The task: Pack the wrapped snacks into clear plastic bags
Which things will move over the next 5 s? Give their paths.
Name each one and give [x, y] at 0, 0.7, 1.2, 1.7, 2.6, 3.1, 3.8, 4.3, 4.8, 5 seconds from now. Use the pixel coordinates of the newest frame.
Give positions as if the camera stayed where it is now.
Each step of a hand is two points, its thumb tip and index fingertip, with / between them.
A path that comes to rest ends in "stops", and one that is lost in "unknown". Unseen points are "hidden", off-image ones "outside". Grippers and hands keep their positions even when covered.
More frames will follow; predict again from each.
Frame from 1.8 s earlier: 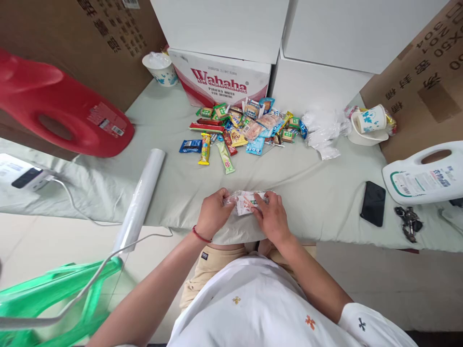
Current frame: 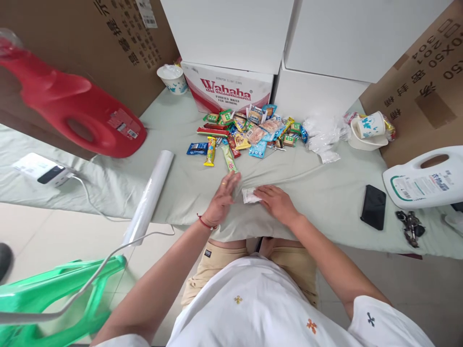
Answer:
white snack packets: [252, 196] [257, 197] [268, 200] [281, 207] hidden hidden hidden hidden hidden hidden
clear plastic wrap: [252, 196] [257, 197] [268, 200] [281, 207] hidden hidden hidden hidden hidden hidden
clear plastic sheet: [329, 156] [329, 156] [329, 156] [329, 156] [329, 156] [300, 181] [278, 209] [271, 213] stops
left hand: [237, 200]/[238, 172] [260, 196]/[252, 190] [264, 194]/[263, 191] [287, 206]/[283, 201] [235, 203]/[233, 204] [258, 209]/[257, 207] [270, 211]/[266, 208] [264, 207]/[260, 206] [261, 205]/[257, 206] [259, 207]/[256, 208]
right hand: [261, 199]/[252, 193] [263, 197]/[259, 198] [273, 201]/[269, 201] [287, 213]/[288, 207] [373, 118]/[364, 124] [309, 185]/[305, 185] [286, 219]/[287, 203] [297, 208]/[291, 200] [284, 209]/[280, 206] [285, 208]/[287, 211]

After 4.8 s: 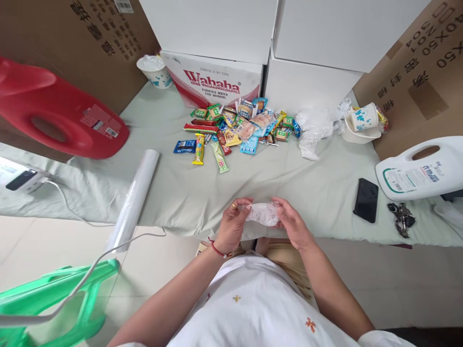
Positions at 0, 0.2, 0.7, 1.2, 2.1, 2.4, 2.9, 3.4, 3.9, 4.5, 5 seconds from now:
clear plastic sheet: [263, 213] [263, 213] [274, 199] [264, 212] [270, 224] [273, 226] [264, 212] [264, 188] [270, 188] [275, 192] [287, 195]
left hand: [252, 205]/[248, 205] [249, 207]/[247, 208] [263, 220]/[265, 224] [245, 205]/[242, 207] [239, 208]/[246, 206] [248, 214]/[258, 213] [247, 204]/[242, 204] [242, 185]/[237, 186] [242, 211]/[253, 210] [264, 194]/[265, 180] [252, 193]/[256, 177]
right hand: [276, 207]/[272, 205] [277, 207]/[279, 210] [295, 200]/[297, 212] [282, 214]/[280, 212] [308, 223]/[295, 219] [267, 203]/[262, 195] [282, 182]/[284, 187] [294, 170]/[298, 163] [293, 178]/[295, 173] [296, 191]/[300, 178] [308, 152]/[315, 128]

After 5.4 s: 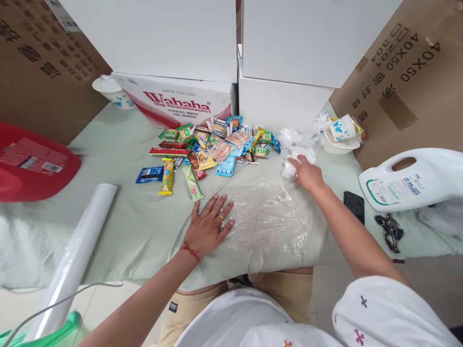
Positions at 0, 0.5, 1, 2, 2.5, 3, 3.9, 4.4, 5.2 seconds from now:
clear plastic sheet: [269, 225] [267, 223] [267, 223] [260, 231] [248, 231] [257, 238] [258, 244] [252, 237] [254, 241]
light blue snack packet: [226, 167] [226, 167] [226, 167] [226, 167] [227, 170] [232, 228] stops
light blue snack packet: [236, 151] [236, 151] [236, 151] [236, 151] [236, 151] [236, 151] [241, 222] stops
light blue snack packet: [247, 146] [247, 146] [247, 146] [247, 146] [247, 146] [247, 146] [247, 146] [243, 145] [250, 223]
bunch of crumpled clear plastic bags: [297, 149] [347, 158] [290, 150] [281, 150] [284, 157] stops
left hand: [231, 221]/[235, 202] [231, 220]/[234, 202] [233, 222]/[234, 202] [229, 242]/[229, 210] [229, 246]/[229, 209] stops
right hand: [298, 175]/[290, 159] [336, 173]/[357, 146] [298, 191]/[292, 185] [266, 164]/[267, 159] [229, 166]/[237, 172] [238, 178]/[240, 180] [246, 209]/[248, 207] [244, 146]/[242, 147] [258, 216]/[263, 218]

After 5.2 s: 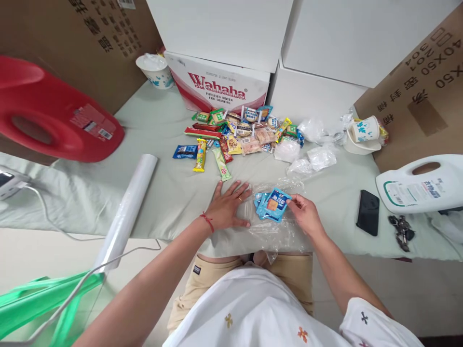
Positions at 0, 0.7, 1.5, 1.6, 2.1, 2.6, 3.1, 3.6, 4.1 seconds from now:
clear plastic sheet: [276, 222] [278, 221] [269, 214] [275, 218] [277, 217] [279, 215] [279, 215] [275, 205] [276, 204]
light blue snack packet: [263, 205] [268, 210] [271, 222] [283, 213] [276, 217] [281, 215] [281, 215] [281, 215] [286, 212]
light blue snack packet: [265, 204] [268, 209] [271, 222] [283, 213] [275, 217] [281, 215] [281, 215] [281, 215] [286, 212]
light blue snack packet: [276, 204] [268, 211] [271, 222] [283, 213] [275, 217] [280, 216] [280, 216] [280, 216] [286, 212]
right hand: [285, 198]/[287, 202] [271, 202]/[266, 194] [274, 228]/[269, 219] [283, 221]/[279, 209] [276, 224]/[270, 209] [303, 267]/[302, 227] [319, 236]/[313, 235] [305, 201]/[304, 204] [283, 183]/[280, 174]

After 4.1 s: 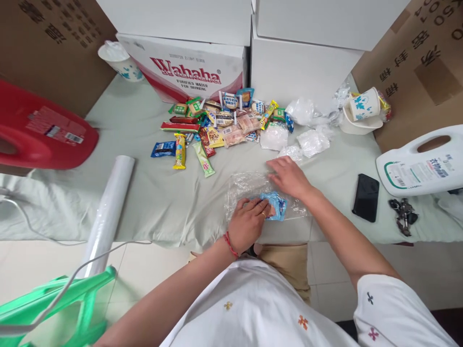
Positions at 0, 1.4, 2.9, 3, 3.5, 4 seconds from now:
clear plastic sheet: [264, 198] [264, 209] [267, 199] [267, 200] [267, 201] [261, 209]
light blue snack packet: [273, 205] [263, 209] [267, 200] [267, 200] [267, 202] [261, 209]
light blue snack packet: [273, 205] [263, 209] [267, 200] [267, 200] [267, 202] [261, 209]
light blue snack packet: [273, 205] [263, 209] [267, 200] [267, 200] [267, 202] [261, 209]
left hand: [266, 215]/[273, 207] [235, 217]/[226, 224] [261, 215]/[263, 192] [262, 223]/[263, 189] [253, 217]/[261, 204] [246, 227]/[262, 202]
right hand: [271, 175]/[267, 165] [268, 225]/[263, 220] [260, 213]/[255, 205] [258, 219]/[255, 204] [253, 219]/[253, 204] [277, 236]/[263, 222]

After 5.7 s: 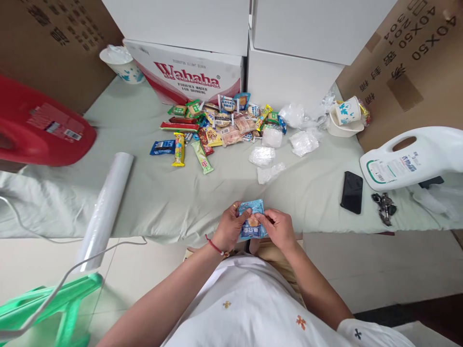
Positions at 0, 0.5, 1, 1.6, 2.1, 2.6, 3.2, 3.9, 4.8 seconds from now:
white snack packets: hidden hidden hidden hidden hidden hidden [292, 183] [230, 198] [165, 169]
clear plastic wrap: hidden hidden hidden hidden hidden [324, 104] [287, 182] [234, 200] outside
clear plastic sheet: [252, 219] [314, 193] [353, 125] stops
light blue snack packet: [252, 219] [314, 193] [353, 125] stops
light blue snack packet: [252, 219] [314, 193] [353, 125] stops
light blue snack packet: [252, 219] [314, 193] [353, 125] stops
bunch of crumpled clear plastic bags: [284, 142] [284, 142] [284, 142] [287, 145] [276, 150] stops
left hand: [255, 208]/[247, 209] [233, 206]/[231, 205] [212, 204]/[216, 203] [213, 204]/[217, 201] [213, 204]/[217, 201] [212, 205]/[217, 201] [229, 198]/[232, 193] [207, 175]/[213, 175] unknown
right hand: [257, 214]/[261, 224] [317, 184]/[321, 191] [319, 130]/[325, 127] [295, 137]/[299, 134] [316, 109]/[315, 119] [314, 101]/[311, 107] [304, 195]/[304, 197] [255, 196]/[254, 202] [271, 190]/[268, 188]

